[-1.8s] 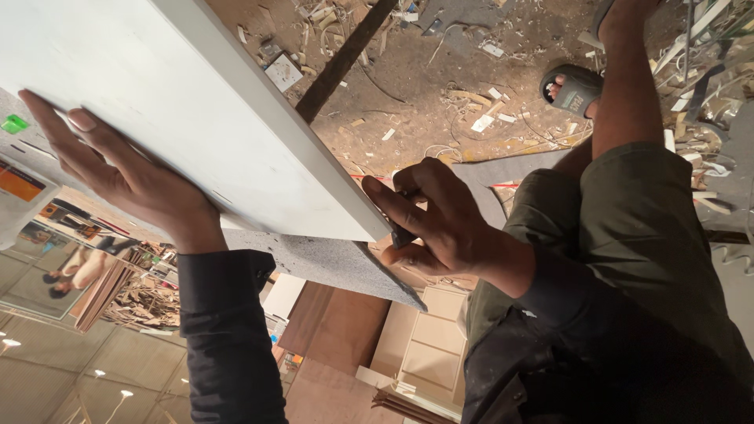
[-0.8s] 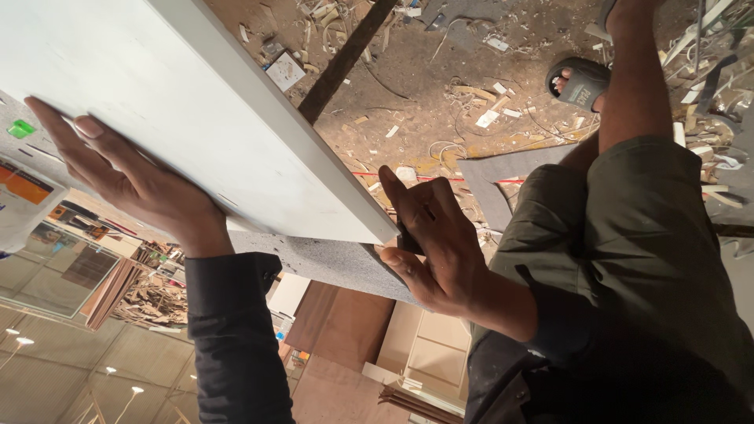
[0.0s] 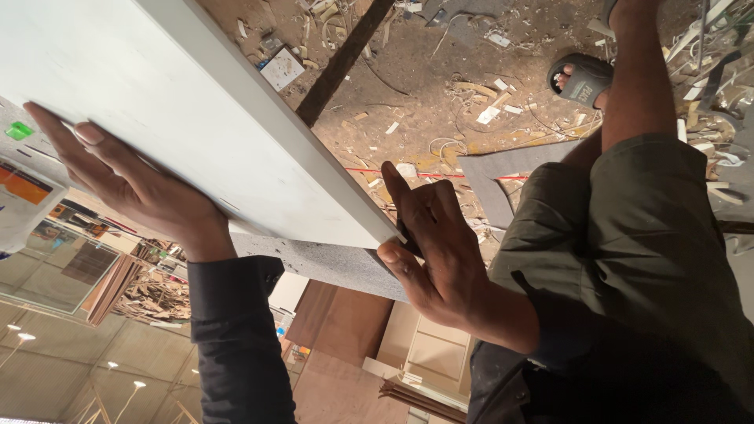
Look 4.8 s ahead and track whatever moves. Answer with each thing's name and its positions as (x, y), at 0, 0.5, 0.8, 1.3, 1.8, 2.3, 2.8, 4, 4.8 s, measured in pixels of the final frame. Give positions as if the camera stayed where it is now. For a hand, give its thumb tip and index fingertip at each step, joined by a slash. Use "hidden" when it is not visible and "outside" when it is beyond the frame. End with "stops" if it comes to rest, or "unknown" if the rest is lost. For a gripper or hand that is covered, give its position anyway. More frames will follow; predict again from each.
white laminated board: (165, 92) (163, 85) (157, 89) (135, 91) (135, 92) (111, 71) outside outside outside
flat metal blade: (409, 238) (402, 237) (408, 241) (406, 229) (399, 219) (378, 204) (324, 150) outside hidden
left hand: (97, 148)/(44, 121) (91, 145)/(39, 120) (90, 146)/(39, 122) (92, 148)/(39, 122) (92, 150)/(41, 124) (85, 146)/(33, 119) (72, 132)/(17, 105) (59, 133)/(12, 111) (105, 145)/(57, 126)
right hand: (377, 250)/(392, 166) (372, 247)/(388, 161) (388, 259)/(388, 175) (380, 256)/(378, 168) (371, 238)/(378, 152) (346, 222)/(358, 132) (286, 164)/(301, 61) unknown

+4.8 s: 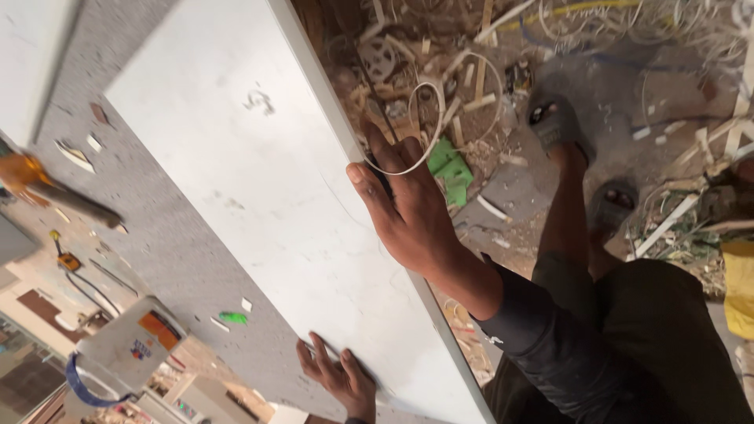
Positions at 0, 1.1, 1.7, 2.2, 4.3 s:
white laminated board: (289, 212) (324, 229) (308, 240) (293, 251) (327, 266)
flat metal blade: (379, 177) outside hidden hidden (416, 254)
left hand: (341, 350)/(312, 334) (340, 334)/(309, 327) unknown
right hand: (352, 175)/(367, 118) outside outside/(730, 121) (593, 259)/(564, 219) (403, 276)/(389, 257)

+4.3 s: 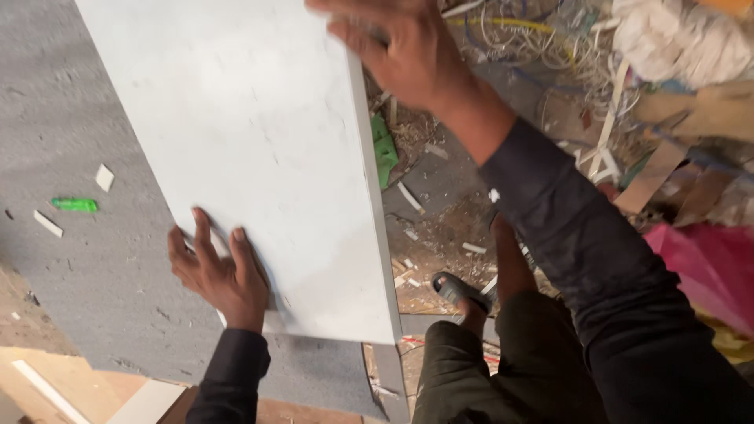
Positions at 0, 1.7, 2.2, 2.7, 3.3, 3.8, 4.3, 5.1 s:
white laminated board: (242, 118) (249, 84) (249, 66) (244, 113) (273, 171) (251, 105) (252, 83) (249, 118)
flat metal blade: (375, 33) hidden hidden (379, 29) hidden hidden hidden (396, 62)

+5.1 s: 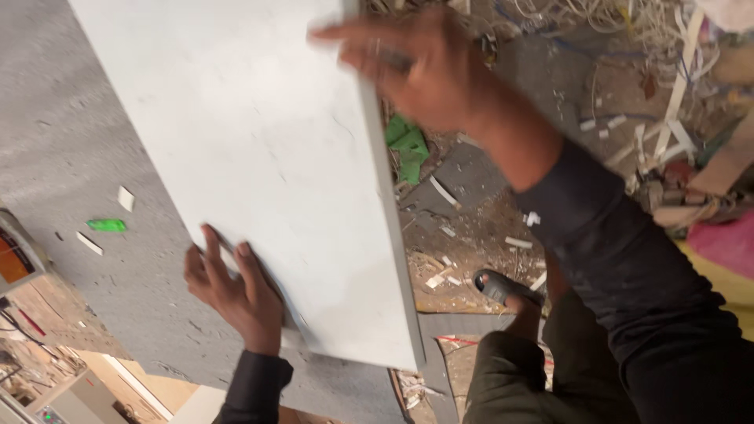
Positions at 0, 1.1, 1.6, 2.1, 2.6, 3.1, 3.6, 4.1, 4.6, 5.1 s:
white laminated board: (253, 135) (258, 106) (268, 105) (273, 142) (286, 210) (273, 137) (214, 185) outside outside outside
left hand: (243, 248)/(207, 228) (237, 251)/(205, 230) (236, 247)/(209, 227) (232, 239)/(202, 217) (219, 244)/(193, 222) (239, 240)/(204, 225) (360, 313)/(313, 262) outside outside unknown
right hand: (355, 59)/(328, 33) (490, 182)/(490, 165) outside (382, 86)/(368, 54) (417, 359)/(411, 345) (577, 404)/(570, 370) outside/(666, 355) unknown

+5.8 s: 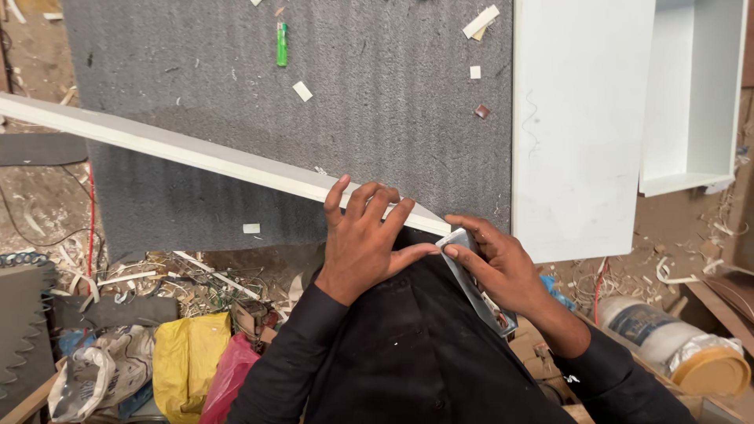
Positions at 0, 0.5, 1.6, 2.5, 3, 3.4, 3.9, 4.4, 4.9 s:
white laminated board: (212, 159) (225, 150) (240, 146) (244, 151) (243, 151) (241, 152) (236, 156) stops
flat metal blade: (475, 280) (475, 270) (480, 268) (478, 266) (477, 265) (475, 264) (455, 238) (469, 237) (455, 235)
right hand: (450, 250)/(445, 220) (451, 242)/(446, 213) (451, 241)/(449, 212) (448, 238)/(444, 210) (447, 239)/(440, 207) (445, 239)/(436, 202) (441, 246)/(451, 192) (459, 255)/(468, 195) (448, 255)/(452, 198)

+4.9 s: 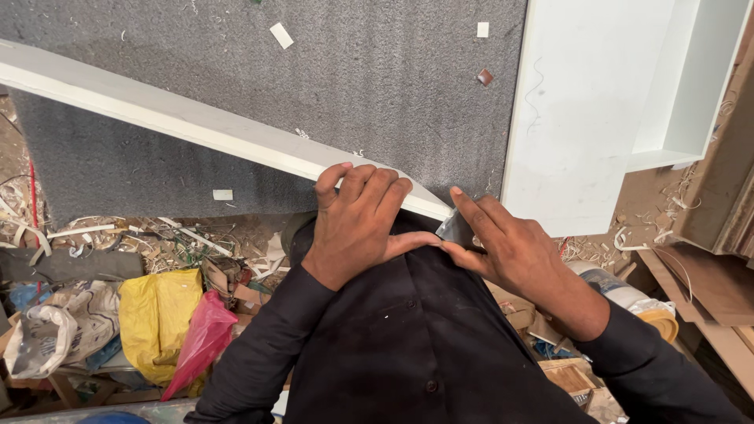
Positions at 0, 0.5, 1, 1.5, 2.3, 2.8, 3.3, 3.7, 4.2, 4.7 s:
white laminated board: (200, 124) (199, 126) (201, 126) (200, 126) (195, 130) (193, 130) (175, 130) (184, 130) (170, 125) (173, 123)
flat metal blade: (457, 231) (446, 221) (455, 229) (455, 230) (447, 231) (444, 231) (433, 226) (449, 233) (433, 231) (441, 230)
left hand: (440, 244)/(403, 184) (431, 233)/(403, 187) (436, 243)/(401, 184) (436, 241)/(399, 182) (428, 240)/(399, 184) (425, 240)/(400, 185) (414, 240)/(396, 184) (404, 222)/(394, 185) (335, 193)/(306, 158) (337, 189)/(309, 156)
right hand: (446, 250)/(458, 191) (437, 246)/(444, 184) (445, 254)/(454, 191) (444, 254)/(453, 192) (437, 250)/(442, 191) (434, 250)/(435, 190) (429, 249)/(425, 185) (438, 250)/(445, 195) (424, 249)/(426, 194) (432, 250)/(433, 190)

